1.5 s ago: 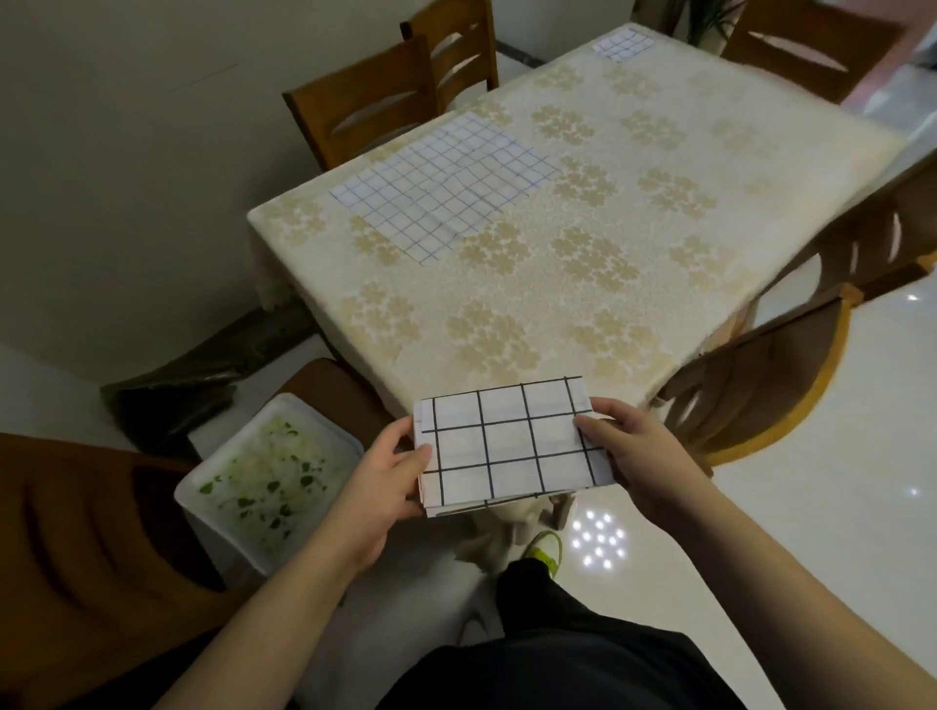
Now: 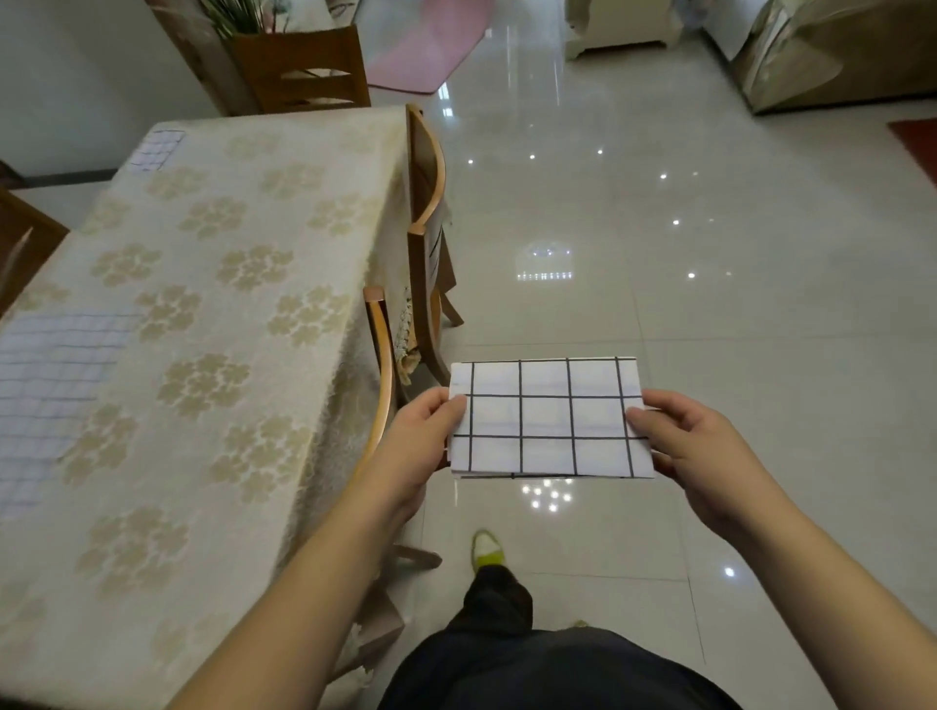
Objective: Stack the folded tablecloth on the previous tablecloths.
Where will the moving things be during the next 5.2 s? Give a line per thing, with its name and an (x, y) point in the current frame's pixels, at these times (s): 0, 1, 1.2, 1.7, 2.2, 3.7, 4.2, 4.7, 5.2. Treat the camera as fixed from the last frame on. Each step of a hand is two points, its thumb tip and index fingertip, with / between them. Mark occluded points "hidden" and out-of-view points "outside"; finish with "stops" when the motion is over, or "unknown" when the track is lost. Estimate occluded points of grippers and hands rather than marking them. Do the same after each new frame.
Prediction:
white black-grid tablecloth: (548, 417) (485, 155) (507, 129) (537, 53) (500, 23) outside outside outside outside
left hand: (463, 399)/(480, 407) (435, 144)/(448, 140) (459, 124)/(471, 123) (493, 54)/(503, 56) (464, 22)/(471, 26) outside outside outside outside
right hand: (631, 411)/(634, 395) (539, 150)/(536, 138) (551, 115)/(551, 111) (577, 41)/(577, 31) (528, 3)/(523, 8) outside outside outside outside

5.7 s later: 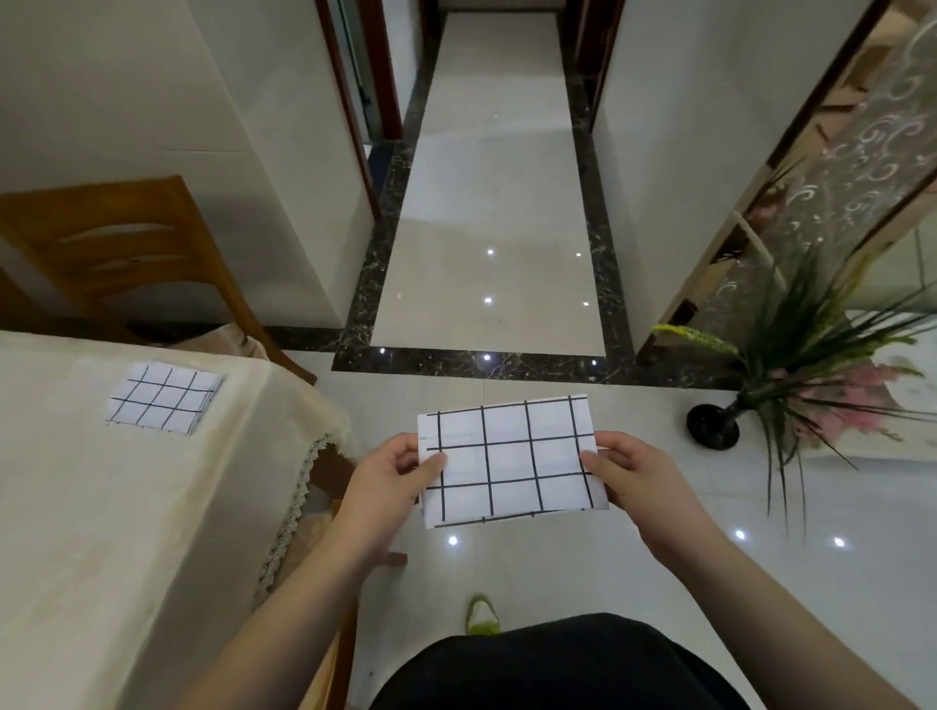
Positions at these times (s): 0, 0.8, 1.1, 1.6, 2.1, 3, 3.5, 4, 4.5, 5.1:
white black-grid tablecloth: (511, 461) (463, 249) (411, 239) (272, 246) (190, 278) (163, 347) (156, 378) (154, 387) stops
left hand: (441, 453)/(447, 441) (407, 266)/(412, 265) (357, 263)/(363, 261) (232, 280)/(236, 276) (170, 322)/(171, 325) (190, 371)/(192, 379) (195, 403)/(201, 406) (188, 408)/(191, 405) (163, 384)/(152, 423) (198, 377)/(166, 434)
right hand: (581, 453)/(575, 441) (507, 230)/(502, 223) (451, 216)/(443, 211) (300, 217)/(293, 220) (196, 244)/(193, 250) (133, 337)/(137, 342) (116, 369)/(120, 373) (115, 390)/(118, 394) (148, 391)/(126, 425) (159, 390)/(126, 429)

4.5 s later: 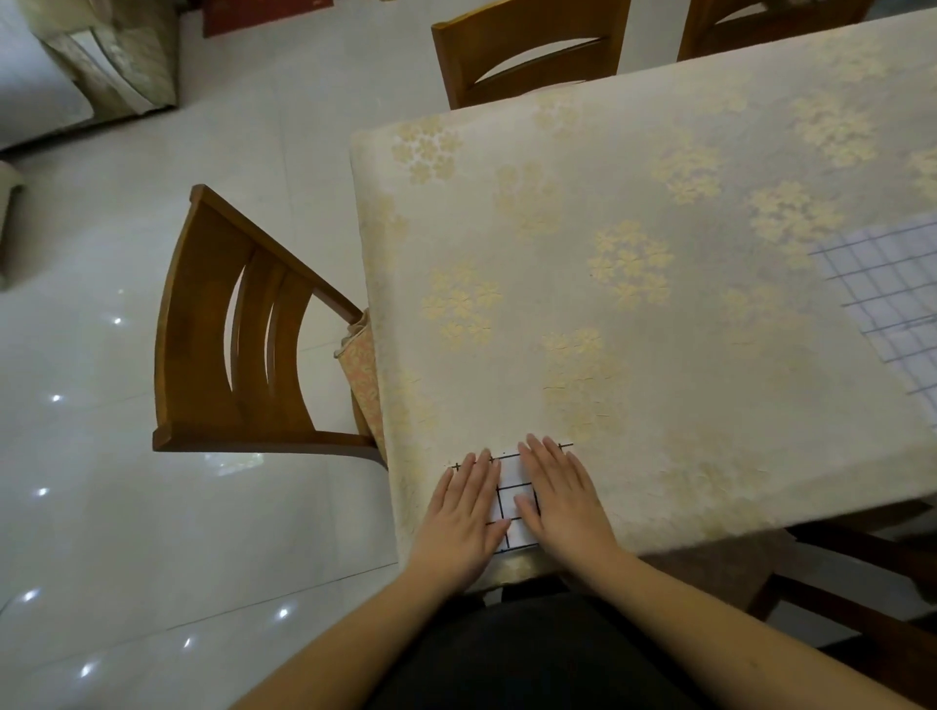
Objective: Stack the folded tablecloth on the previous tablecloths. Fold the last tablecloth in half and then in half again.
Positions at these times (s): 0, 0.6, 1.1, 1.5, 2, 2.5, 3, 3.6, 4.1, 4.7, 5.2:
left hand: (505, 513)/(490, 463) (491, 543)/(460, 457) (444, 435)/(430, 422) (236, 429)/(225, 399) outside outside outside outside outside outside outside
right hand: (521, 497)/(527, 452) (530, 507)/(544, 452) (494, 442)/(490, 410) (301, 437)/(309, 384) outside outside outside outside outside outside outside

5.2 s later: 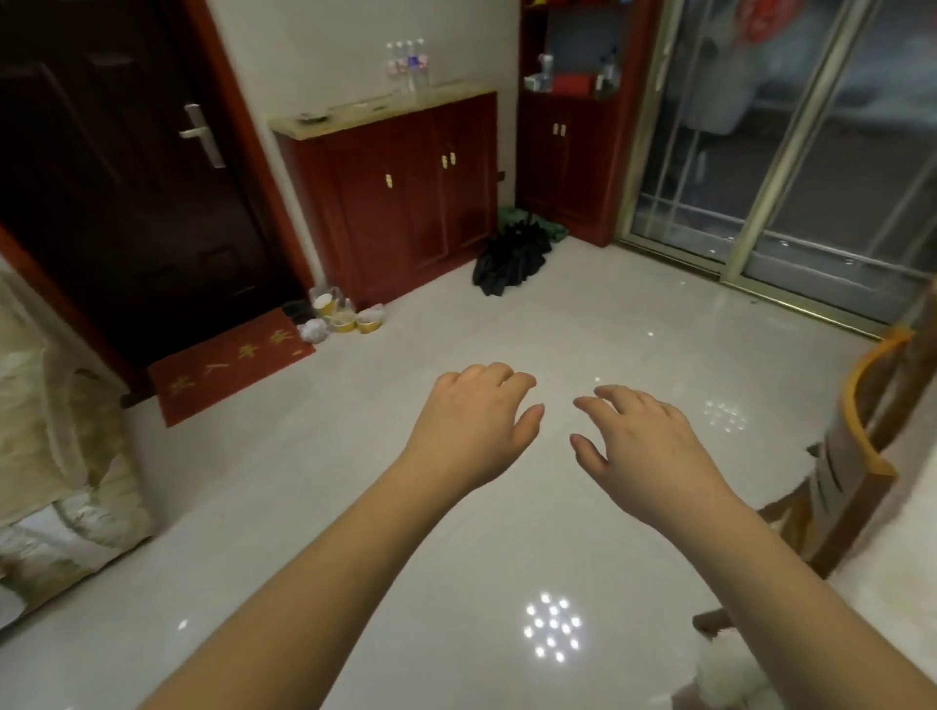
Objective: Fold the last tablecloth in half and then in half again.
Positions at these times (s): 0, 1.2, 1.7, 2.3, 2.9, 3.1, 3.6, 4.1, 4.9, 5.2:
left hand: (543, 399)/(534, 370) (744, 211)/(744, 209) (780, 193)/(785, 190) (861, 164)/(863, 165) (884, 146)/(891, 149) (905, 144)/(914, 147) outside outside outside outside
right hand: (574, 432)/(577, 394) (761, 224)/(773, 218) (792, 199)/(804, 193) (875, 171)/(882, 165) (907, 152)/(918, 151) (924, 151)/outside outside outside outside outside

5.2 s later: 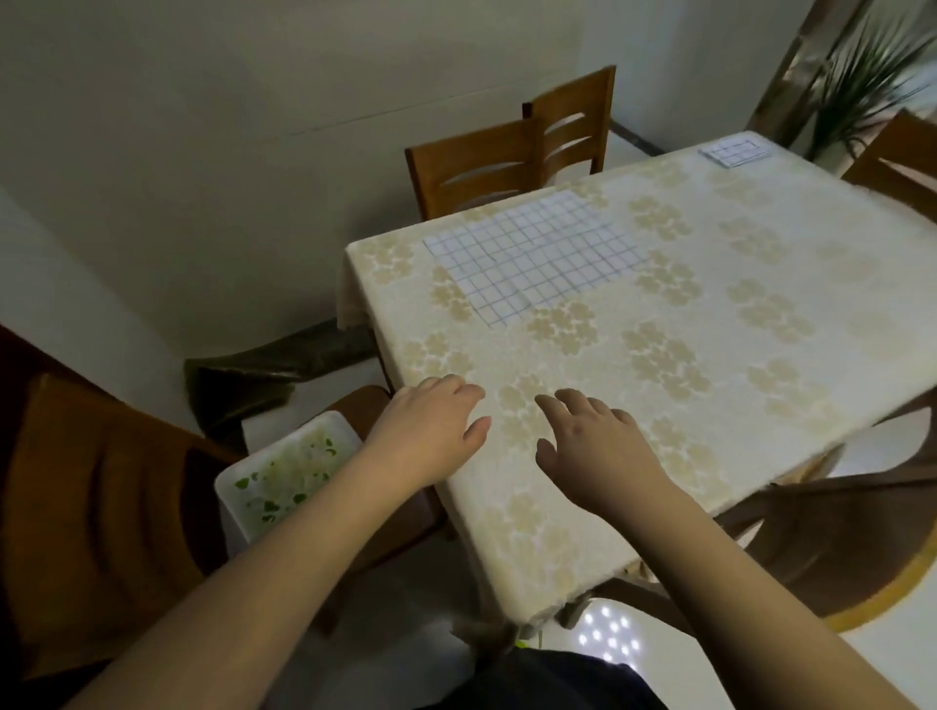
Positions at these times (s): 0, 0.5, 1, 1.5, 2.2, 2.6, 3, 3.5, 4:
white black-grid tablecloth: (533, 253) (533, 253) (533, 253) (533, 253) (529, 300) (555, 366) (575, 394) (572, 421) (566, 442)
left hand: (491, 412)/(486, 382) (506, 325)/(502, 307) (489, 304)/(494, 291) (473, 329)/(485, 309) (475, 367)/(496, 328) (490, 453)/(525, 416) (483, 454)/(522, 433) (514, 474)/(510, 466) (465, 424)/(465, 422)
right hand: (538, 434)/(538, 389) (552, 341)/(554, 308) (518, 309)/(529, 304) (533, 303)/(531, 299) (565, 381)/(556, 380) (608, 450)/(603, 458) (614, 534)/(609, 525) (607, 516)/(599, 513) (603, 557)/(603, 556)

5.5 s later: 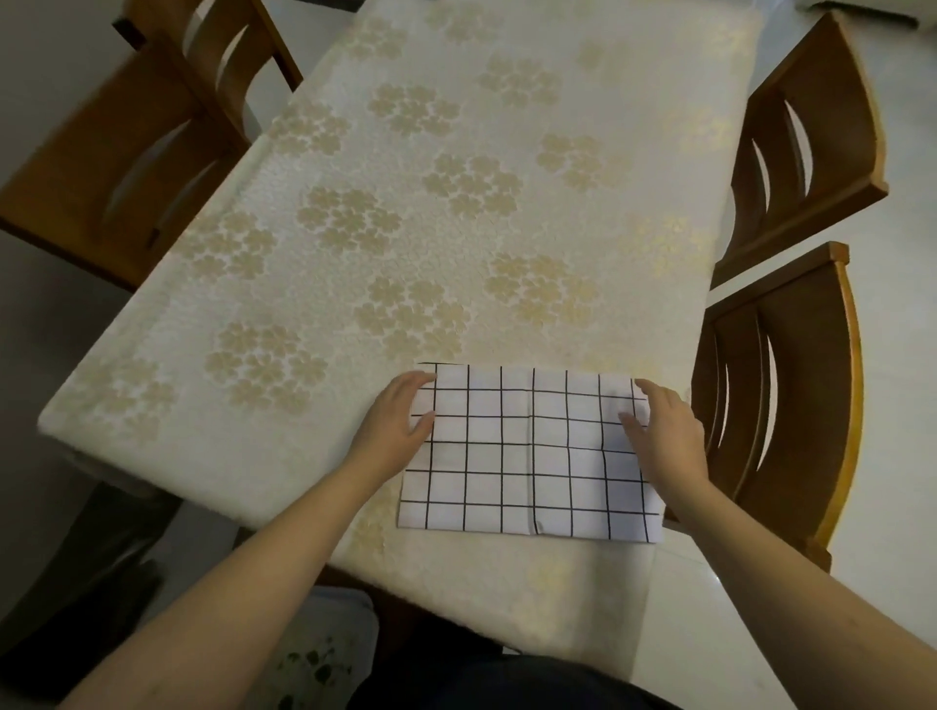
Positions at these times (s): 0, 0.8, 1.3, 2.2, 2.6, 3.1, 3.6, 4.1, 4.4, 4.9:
white black-grid tablecloth: (531, 451) (539, 459) (538, 462) (516, 462) (511, 464) (574, 463) (573, 470) (568, 466) stops
left hand: (431, 412)/(433, 377) (474, 533)/(473, 476) (424, 499)/(393, 479) (405, 486)/(405, 489) (455, 504)/(467, 464) (615, 507)/(590, 514) (558, 504)/(538, 453) (539, 538)/(530, 456) (539, 522)/(533, 449) (506, 379)/(499, 381)
right hand: (622, 409)/(638, 380) (601, 540)/(608, 487) (573, 561)/(576, 502) (529, 513)/(535, 468) (519, 494)/(519, 466) (638, 475)/(626, 454) (609, 494)/(606, 452) (595, 515)/(600, 454) (587, 552)/(603, 451) (584, 552)/(602, 451)

